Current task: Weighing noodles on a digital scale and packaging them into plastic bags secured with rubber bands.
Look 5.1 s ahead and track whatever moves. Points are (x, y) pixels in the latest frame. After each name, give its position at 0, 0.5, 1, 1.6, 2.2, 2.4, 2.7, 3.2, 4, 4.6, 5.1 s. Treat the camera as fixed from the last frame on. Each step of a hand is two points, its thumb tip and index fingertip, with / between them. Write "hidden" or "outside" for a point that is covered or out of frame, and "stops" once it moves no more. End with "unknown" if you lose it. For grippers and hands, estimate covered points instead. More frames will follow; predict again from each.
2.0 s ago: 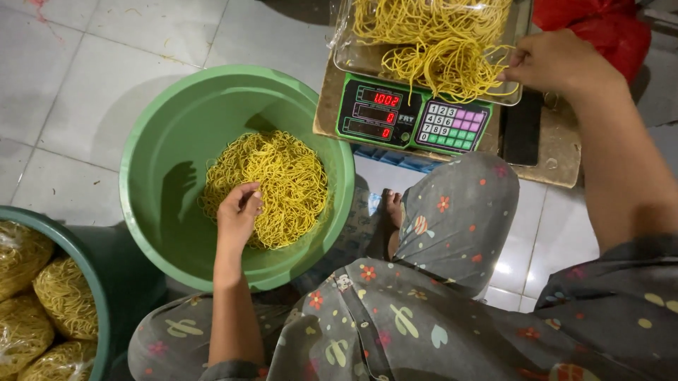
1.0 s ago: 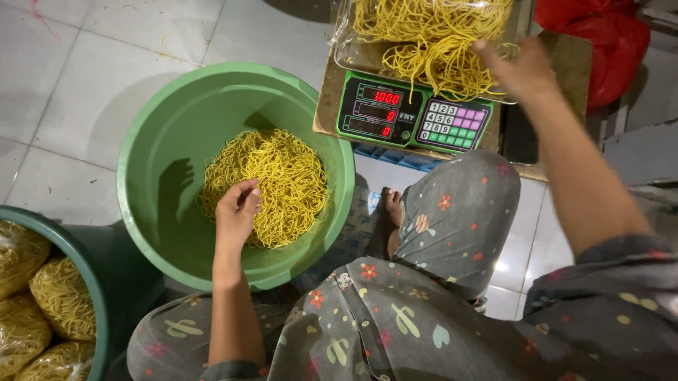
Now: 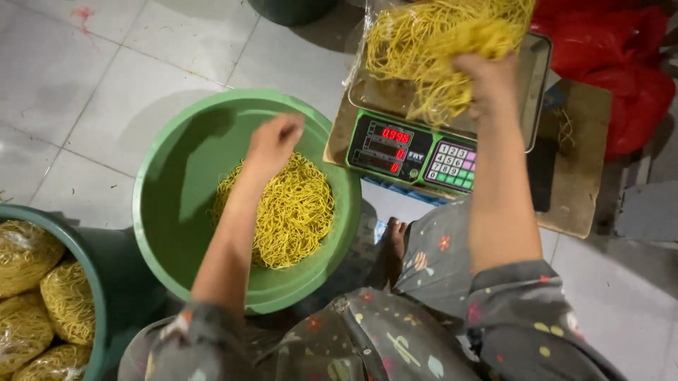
clear plastic bag of yellow noodles: (424, 34) (430, 38) (349, 90) (313, 211) (317, 215) (316, 218) (319, 210) (327, 208) (319, 210) (320, 215) (315, 215)
handful of loose yellow noodles: (464, 61) (533, 39) (513, 43) (488, 44) (367, 149) (324, 194) (320, 208) hidden hidden hidden hidden
left hand: (299, 133)/(302, 120) (385, 6)/outside (331, 22)/(334, 30) (278, 178)/(282, 176) (294, 195)/(299, 196) (287, 194)/(299, 194) (299, 193)/(305, 197) (307, 201)/(305, 207) (314, 206)/(309, 211) (311, 213)/(296, 203) (289, 231)/(275, 207)
right hand: (457, 64)/(479, 48) (538, 36)/(535, 29) (525, 33)/(525, 22) (495, 41)/(492, 30) (355, 152)/(376, 128) (311, 209)/(323, 182) (319, 228)/(317, 210) (319, 225)/(317, 202) (304, 235)/(300, 225) (322, 211)/(310, 210) (338, 190)/(331, 187)

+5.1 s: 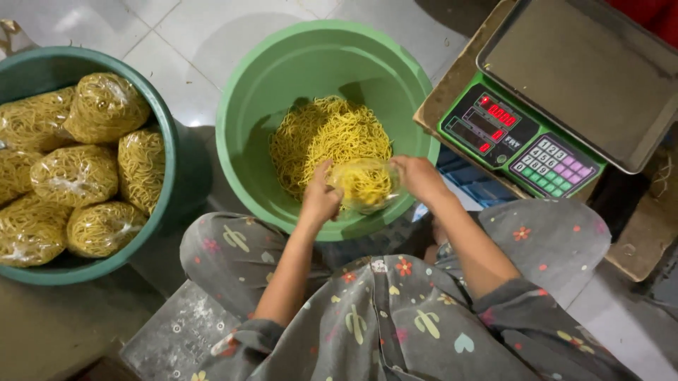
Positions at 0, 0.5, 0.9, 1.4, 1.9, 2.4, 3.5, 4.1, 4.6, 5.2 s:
clear plastic bag of yellow noodles: (364, 184) (364, 183) (358, 182) (358, 182) (360, 194) (357, 187) (349, 187) (347, 192) (351, 218) (331, 246)
left hand: (339, 190)/(332, 162) (345, 199)/(347, 171) (345, 205)/(346, 170) (345, 201)/(358, 191) (341, 207)/(340, 177) (367, 206)/(368, 201) (362, 214)/(363, 213) (317, 202)/(313, 203) (313, 229)/(287, 231) (321, 258)/(306, 213)
right hand: (397, 168)/(390, 163) (368, 198)/(369, 198) (343, 204)/(348, 201) (346, 202)/(353, 208) (394, 202)/(388, 200) (390, 198)/(393, 208) (392, 209)/(385, 208) (392, 195)/(387, 199) (411, 245)/(430, 242) (385, 254)/(393, 261)

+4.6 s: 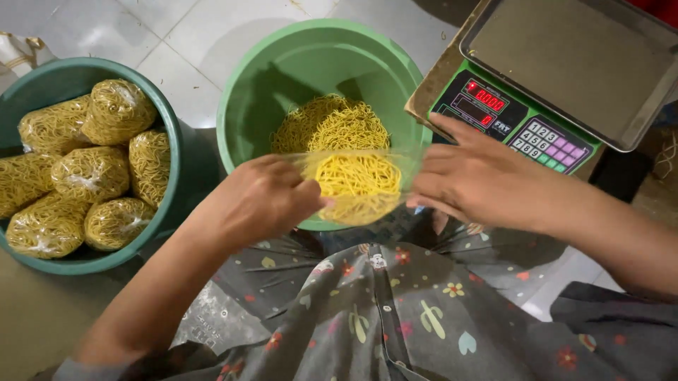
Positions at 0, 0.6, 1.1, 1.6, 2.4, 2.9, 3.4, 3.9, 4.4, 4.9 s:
clear plastic bag of yellow noodles: (358, 186) (341, 218) (335, 222) (328, 245) (324, 235) (328, 234) (333, 231) (326, 229) (338, 244) (335, 235)
left hand: (323, 200)/(298, 202) (331, 229)/(316, 188) (327, 202)/(319, 218) (310, 230)/(315, 238) (343, 262)/(323, 235) (332, 240)/(332, 244) (333, 247)/(327, 234) (334, 248)/(331, 248) (330, 246)/(327, 242) (329, 247)/(320, 251)
right hand: (416, 207)/(435, 206) (392, 222)/(401, 230) (355, 195)/(352, 168) (326, 250)/(351, 237) (350, 263)/(349, 253) (344, 240)/(351, 240) (345, 235)/(361, 244) (349, 261)/(339, 233) (350, 252)/(355, 256) (351, 229)/(344, 218)

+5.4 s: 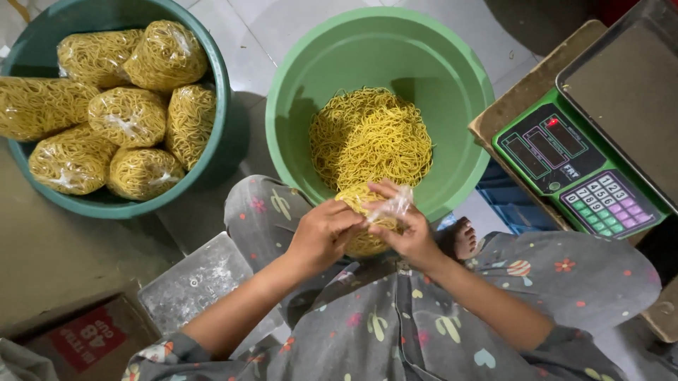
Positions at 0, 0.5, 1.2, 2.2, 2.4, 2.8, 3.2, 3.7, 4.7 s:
left hand: (362, 223)/(361, 226) (350, 233)/(328, 213) (365, 202)/(374, 200) (355, 208)/(374, 196) (367, 217)/(373, 177) (378, 223)/(370, 222) (375, 210)/(383, 208) (377, 206)/(386, 202) (369, 223)/(366, 232)
right hand: (367, 232)/(365, 208) (367, 214)/(364, 217) (381, 196)/(372, 201) (381, 205)/(381, 207) (394, 209)/(380, 210) (367, 207)/(354, 208) (376, 225)/(395, 239) (372, 225)/(376, 215) (376, 216)/(377, 218)

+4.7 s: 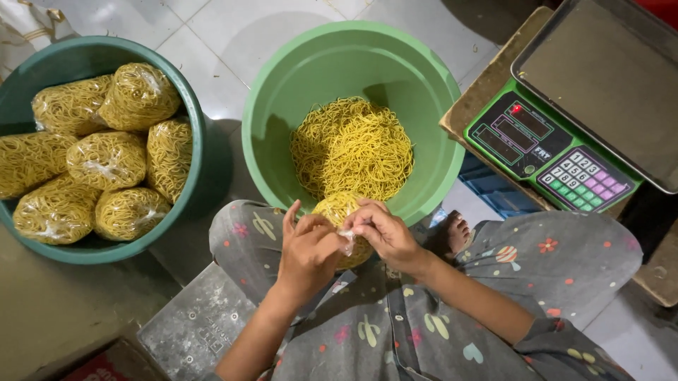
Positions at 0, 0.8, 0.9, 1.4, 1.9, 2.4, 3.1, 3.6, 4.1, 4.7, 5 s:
clear plastic bag of yellow noodles: (342, 228) (336, 226) (337, 227) (340, 225) (340, 228) (338, 233) (339, 233) (341, 242) (346, 238) (351, 233) (348, 231)
left hand: (345, 236)/(343, 245) (341, 235)/(332, 240) (342, 235)/(337, 237) (345, 230)/(335, 238) (347, 236)/(334, 240) (345, 235)/(326, 252) (324, 234)/(314, 242) (322, 241)/(307, 254) (357, 253)/(341, 270) (341, 236)/(332, 250) (339, 251)/(325, 231)
right hand: (352, 228)/(354, 229) (339, 247)/(331, 224) (345, 245)/(331, 224) (343, 242)/(344, 233) (346, 254)/(348, 248) (335, 263)/(344, 237) (360, 255)/(378, 262) (360, 248)/(375, 266) (368, 228)/(378, 250) (370, 229)/(380, 247) (371, 226)/(375, 241)

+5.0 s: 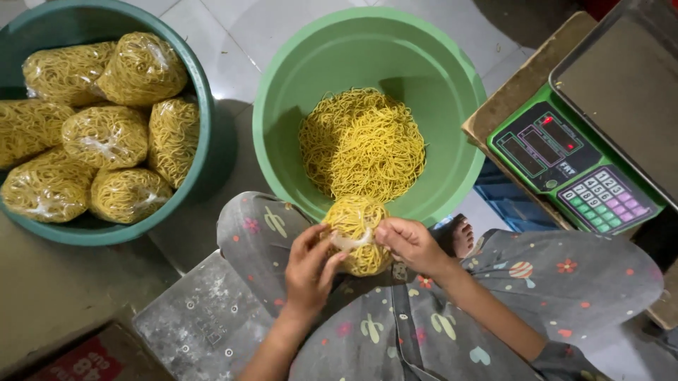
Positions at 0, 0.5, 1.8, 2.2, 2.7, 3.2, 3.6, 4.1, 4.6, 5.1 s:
clear plastic bag of yellow noodles: (358, 235) (355, 236) (349, 233) (349, 235) (347, 235) (351, 233) (353, 237) (353, 252) (356, 242) (337, 223)
left hand: (347, 255)/(335, 234) (359, 249)/(361, 248) (355, 245)/(350, 242) (355, 248)/(356, 247) (349, 241)/(348, 240) (352, 236)/(350, 236) (355, 244)/(350, 247) (351, 255)/(344, 264) (346, 246)/(333, 255) (326, 233)/(332, 243)
right hand: (382, 231)/(384, 247) (377, 222)/(389, 242) (359, 231)/(360, 237) (349, 233)/(349, 229) (354, 243)/(346, 236) (355, 243)/(354, 240) (345, 264)/(354, 253) (343, 265)/(355, 252) (363, 255)/(380, 261) (352, 246)/(353, 211)

